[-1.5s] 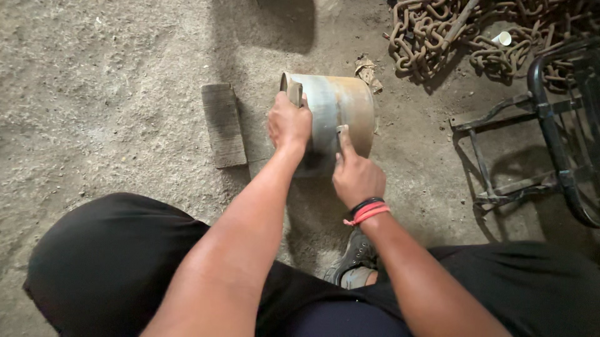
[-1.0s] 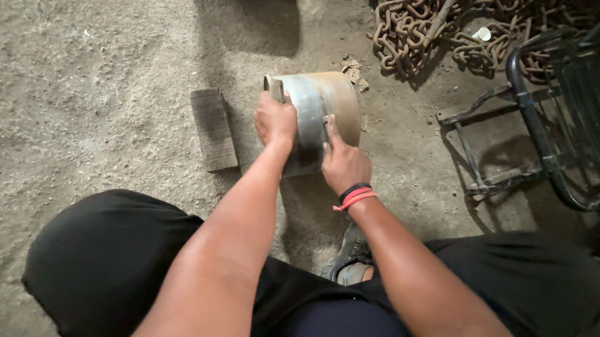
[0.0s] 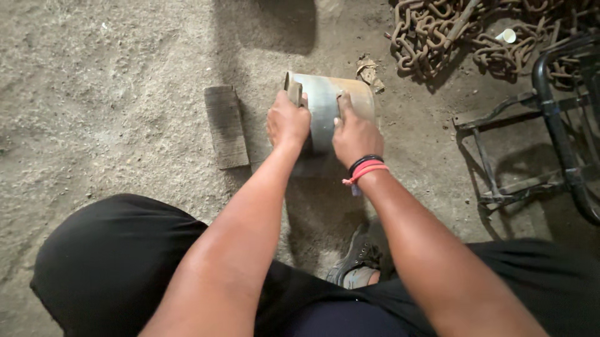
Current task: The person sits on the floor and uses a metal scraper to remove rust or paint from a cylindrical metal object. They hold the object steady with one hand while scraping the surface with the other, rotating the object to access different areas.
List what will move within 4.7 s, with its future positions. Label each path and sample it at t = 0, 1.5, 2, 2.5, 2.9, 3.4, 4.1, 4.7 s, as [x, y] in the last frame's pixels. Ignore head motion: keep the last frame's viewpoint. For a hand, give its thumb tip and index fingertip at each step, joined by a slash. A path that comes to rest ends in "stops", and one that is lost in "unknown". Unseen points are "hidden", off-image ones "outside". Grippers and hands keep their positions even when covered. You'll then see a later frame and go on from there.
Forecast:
long metal scraper: [351, 143] [352, 164] [349, 167] [350, 175] [354, 163] [357, 174] [358, 174] [383, 153]
right hand: [336, 122]/[344, 93] [339, 143]/[348, 114] [336, 146]/[343, 118] [336, 155]/[345, 125] [340, 137]/[346, 111] [341, 154]/[347, 124] [340, 151]/[345, 121] [355, 141]/[366, 146]

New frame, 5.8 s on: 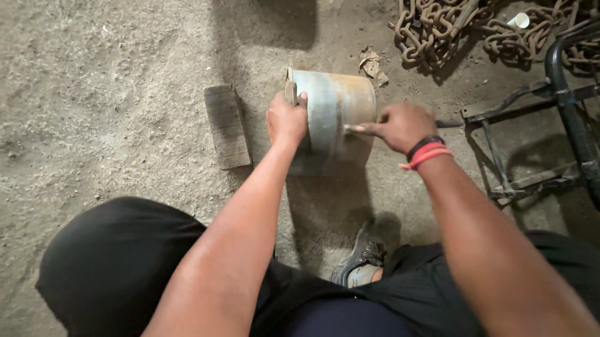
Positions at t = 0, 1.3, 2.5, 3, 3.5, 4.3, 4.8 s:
long metal scraper: [403, 126] [380, 132] [403, 123] [389, 123] [400, 127] [405, 122] [391, 123]
right hand: [355, 131]/[381, 135] [336, 132]/[364, 134] [349, 126]/[380, 128] [342, 127]/[367, 127] [352, 130]/[382, 133] [353, 128]/[385, 131] [343, 124]/[371, 127]

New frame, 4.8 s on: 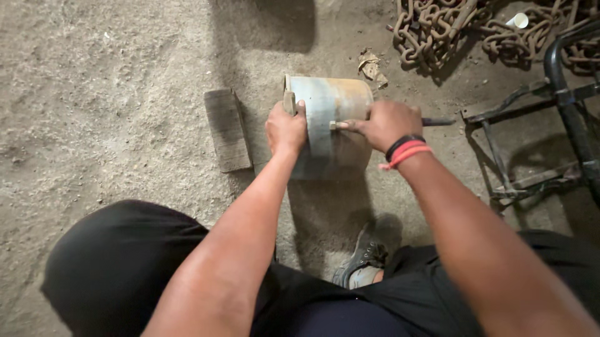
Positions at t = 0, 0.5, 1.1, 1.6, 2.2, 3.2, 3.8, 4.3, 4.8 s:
long metal scraper: [393, 124] [407, 123] [402, 131] [409, 131] [398, 126] [389, 119] [411, 120] [385, 126] [394, 126]
right hand: [344, 126]/[373, 128] [358, 130]/[388, 134] [353, 136]/[384, 137] [359, 132]/[387, 140] [351, 128]/[383, 135] [344, 122]/[369, 126] [359, 122]/[390, 125] [340, 130]/[369, 131] [345, 128]/[376, 135]

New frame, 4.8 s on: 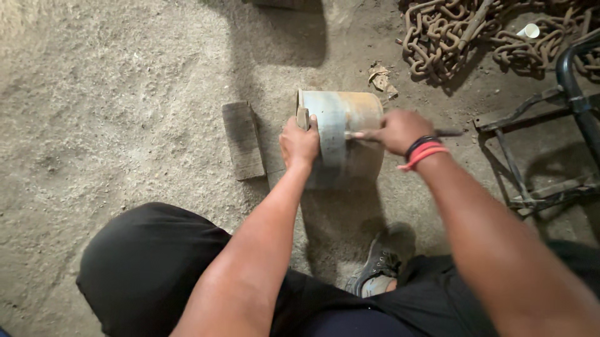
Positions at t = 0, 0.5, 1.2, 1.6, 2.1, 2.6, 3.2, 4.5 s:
long metal scraper: [404, 134] [409, 135] [393, 136] [389, 134] [412, 137] [424, 136] [399, 134] [420, 138]
right hand: [357, 136]/[387, 143] [364, 137]/[394, 145] [352, 136]/[379, 142] [346, 137]/[374, 138] [367, 138]/[390, 142] [370, 136]/[403, 143] [354, 136]/[380, 141] [368, 140]/[396, 143]

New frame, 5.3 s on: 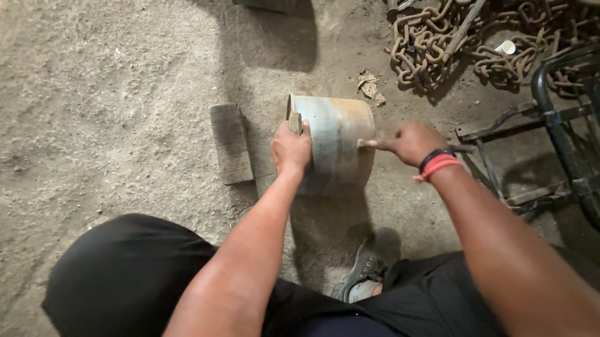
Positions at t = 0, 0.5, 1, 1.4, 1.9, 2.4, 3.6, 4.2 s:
long metal scraper: [415, 146] [416, 143] [385, 148] [390, 148] [382, 149] [376, 153] [386, 148] [409, 156]
right hand: [365, 144]/[395, 153] [367, 145]/[395, 155] [342, 146]/[371, 152] [346, 149]/[369, 153] [343, 151]/[365, 152] [337, 154]/[359, 155] [345, 147]/[368, 149] [362, 152]/[388, 158]

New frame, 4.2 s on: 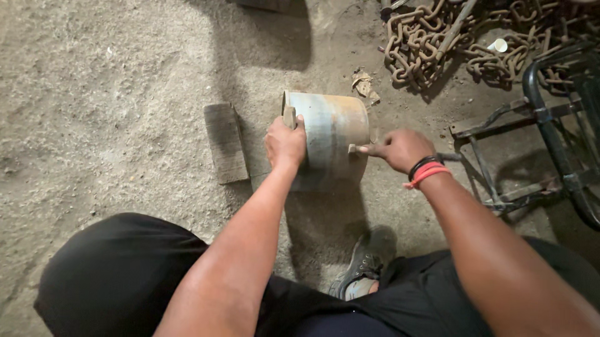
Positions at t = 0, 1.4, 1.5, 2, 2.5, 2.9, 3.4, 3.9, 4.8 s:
long metal scraper: [405, 153] [383, 142] [388, 143] [407, 149] [399, 141] [387, 144] [378, 140] [404, 142] [411, 148]
right hand: [358, 149]/[384, 155] [342, 141]/[370, 145] [346, 141]/[373, 148] [361, 146]/[389, 156] [348, 145]/[377, 151] [344, 144]/[368, 147] [337, 140]/[364, 143] [359, 143]/[387, 150] [363, 145]/[393, 152]

